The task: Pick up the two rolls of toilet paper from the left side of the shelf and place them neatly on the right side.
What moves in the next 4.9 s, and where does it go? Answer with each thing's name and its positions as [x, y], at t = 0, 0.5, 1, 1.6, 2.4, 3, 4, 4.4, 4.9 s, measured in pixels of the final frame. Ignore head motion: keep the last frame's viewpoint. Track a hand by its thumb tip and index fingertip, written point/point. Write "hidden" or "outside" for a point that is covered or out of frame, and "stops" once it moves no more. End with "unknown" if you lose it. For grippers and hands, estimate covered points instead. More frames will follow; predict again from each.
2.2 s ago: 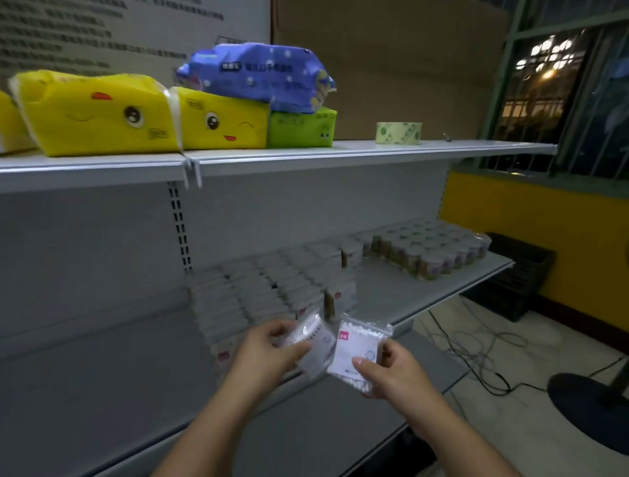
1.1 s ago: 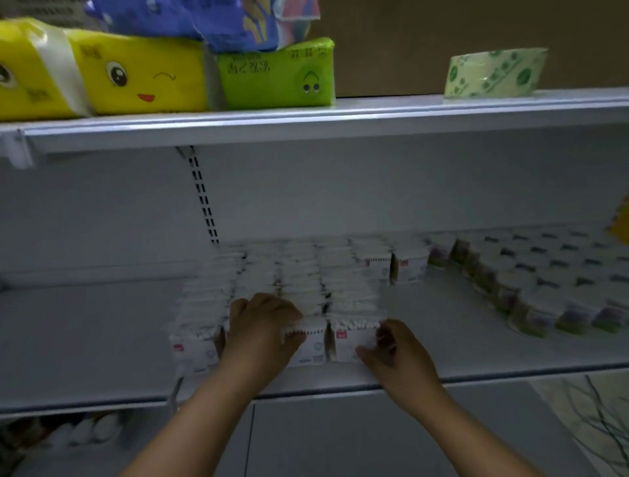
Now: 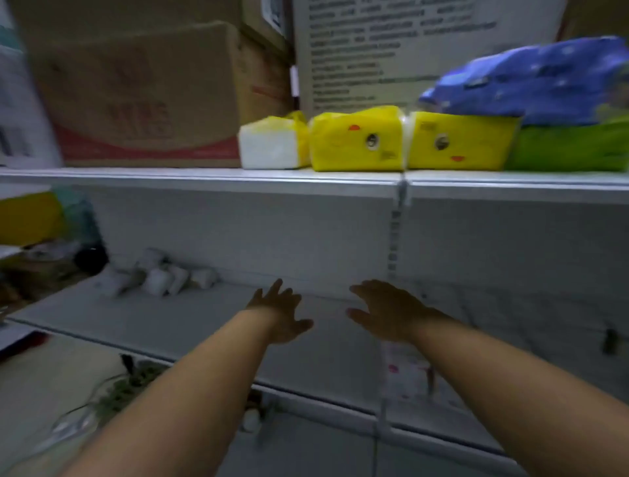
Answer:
white cotton swab packet: [114, 282] [114, 282] [114, 282] [117, 285] [276, 348] [607, 371] [609, 336] [609, 340] hidden
white cotton swab packet: [156, 281] [156, 281] [156, 281] [153, 287] [311, 358] outside outside [617, 363] hidden
left hand: [315, 311]/[302, 284] [168, 327]/[162, 307] [127, 295]/[105, 276] [115, 287]/[108, 282] [275, 355]/[281, 327] [625, 356]/[605, 338] [580, 316]/[570, 317] [513, 291]/[504, 292] [241, 316]/[234, 285]
right hand: [345, 303]/[350, 277] [210, 313]/[215, 282] [166, 273]/[173, 270] [157, 290]/[168, 282] [314, 380]/[323, 360] outside outside/[627, 358] outside [270, 327]/[271, 293]

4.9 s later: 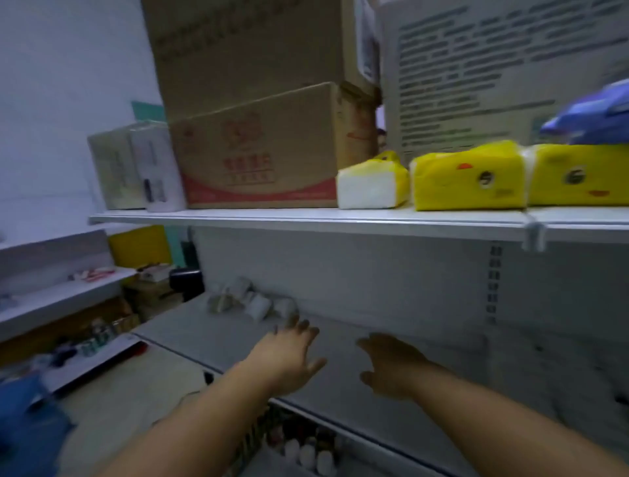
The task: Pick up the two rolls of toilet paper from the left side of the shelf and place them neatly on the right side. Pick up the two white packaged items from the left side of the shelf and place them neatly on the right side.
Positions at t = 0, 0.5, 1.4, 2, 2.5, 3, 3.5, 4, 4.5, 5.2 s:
white cotton swab packet: [240, 289] [240, 289] [240, 288] [291, 297] [569, 442] outside outside outside hidden hidden
white cotton swab packet: [258, 306] [258, 306] [260, 306] [316, 316] outside hidden outside outside outside outside
left hand: [327, 353]/[318, 320] [217, 346]/[222, 325] [238, 287]/[230, 285] [287, 295]/[298, 288] [547, 424]/[574, 424] outside outside outside outside [263, 357]/[256, 336]
right hand: [355, 368]/[353, 329] [271, 347]/[265, 329] [258, 309]/[270, 309] [312, 327]/[314, 321] outside unknown

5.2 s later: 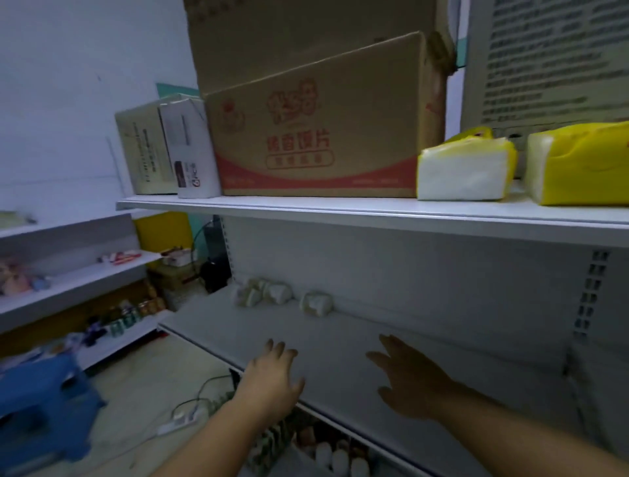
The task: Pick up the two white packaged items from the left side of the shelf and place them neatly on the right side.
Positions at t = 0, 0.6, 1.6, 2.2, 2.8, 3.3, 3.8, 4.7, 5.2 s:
heart-shaped cotton swab tub: [247, 296] [247, 296] [253, 302] outside hidden hidden outside outside hidden
heart-shaped cotton swab tub: [316, 304] [316, 304] [309, 312] outside hidden hidden hidden outside hidden
left hand: [309, 370]/[298, 343] [246, 319]/[240, 300] [259, 318]/[257, 289] outside/[542, 469] unknown
right hand: [373, 378]/[367, 338] [312, 312]/[333, 293] [308, 315]/[325, 306] outside unknown

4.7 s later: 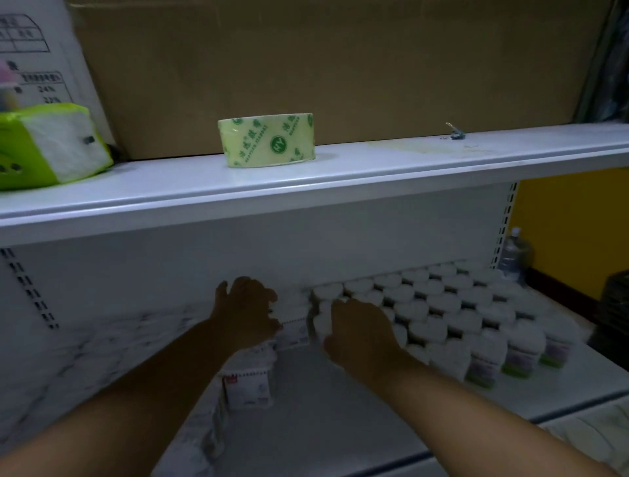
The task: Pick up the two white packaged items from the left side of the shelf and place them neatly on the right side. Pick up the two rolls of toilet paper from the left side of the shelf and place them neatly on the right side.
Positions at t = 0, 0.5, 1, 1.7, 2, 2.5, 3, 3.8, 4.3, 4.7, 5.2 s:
heart-shaped cotton swab tub: [326, 328] hidden hidden hidden hidden hidden hidden hidden hidden [343, 328] [343, 328]
heart-shaped cotton swab tub: outside outside outside outside outside outside outside outside outside outside [339, 368]
heart-shaped cotton swab tub: outside outside outside outside outside outside outside outside outside outside [374, 436]
left hand: [281, 316]/[277, 287] [193, 315]/[192, 276] outside outside outside outside outside outside outside outside/[239, 459] [362, 379]/[351, 352]
right hand: [332, 323]/[333, 309] [276, 322]/[293, 315] outside outside outside outside outside outside outside outside [367, 437]/[388, 408]

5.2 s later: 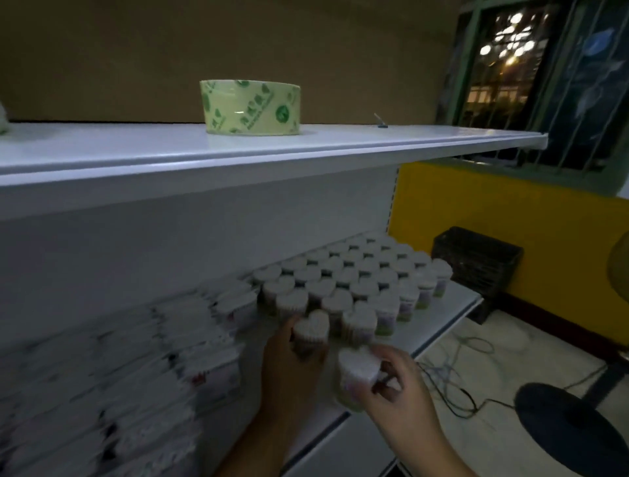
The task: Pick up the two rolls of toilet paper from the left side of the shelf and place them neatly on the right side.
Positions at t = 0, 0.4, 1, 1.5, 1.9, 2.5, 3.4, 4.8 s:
heart-shaped cotton swab tub: [311, 334] [309, 320] stops
heart-shaped cotton swab tub: [357, 377] [346, 351] [326, 341] [326, 341] [320, 343] stops
small stack of white swab packets: [236, 305] [236, 305] [247, 304] [250, 294] [255, 285] [236, 394] [232, 417] [236, 419]
left hand: [334, 336]/[323, 315] [312, 330]/[293, 293] [250, 322]/[237, 278] [249, 303]/[248, 265] [261, 297]/[253, 248] [251, 398]/[250, 379] [223, 471]/[235, 455] unknown
right hand: [349, 380]/[363, 350] [340, 369]/[347, 329] [327, 349]/[329, 334] [327, 341]/[327, 318] [288, 313]/[298, 275] [235, 431]/[238, 353] [236, 464]/[235, 345] [309, 278]/[305, 253]

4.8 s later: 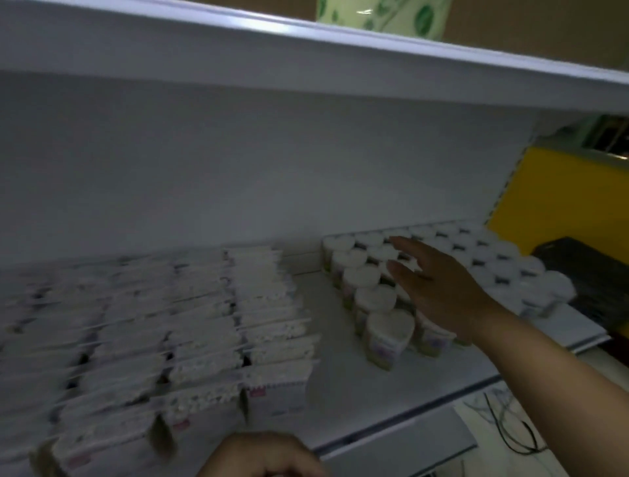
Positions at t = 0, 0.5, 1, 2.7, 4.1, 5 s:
heart-shaped cotton swab tub: [389, 337] [391, 333] [387, 333] [417, 336] [392, 340] [392, 340]
right hand: [386, 258]/[386, 229] [435, 344]/[425, 265] [433, 351]/[413, 271] [563, 299]/[518, 238] [215, 381]/[247, 317] [58, 475]/[155, 341]

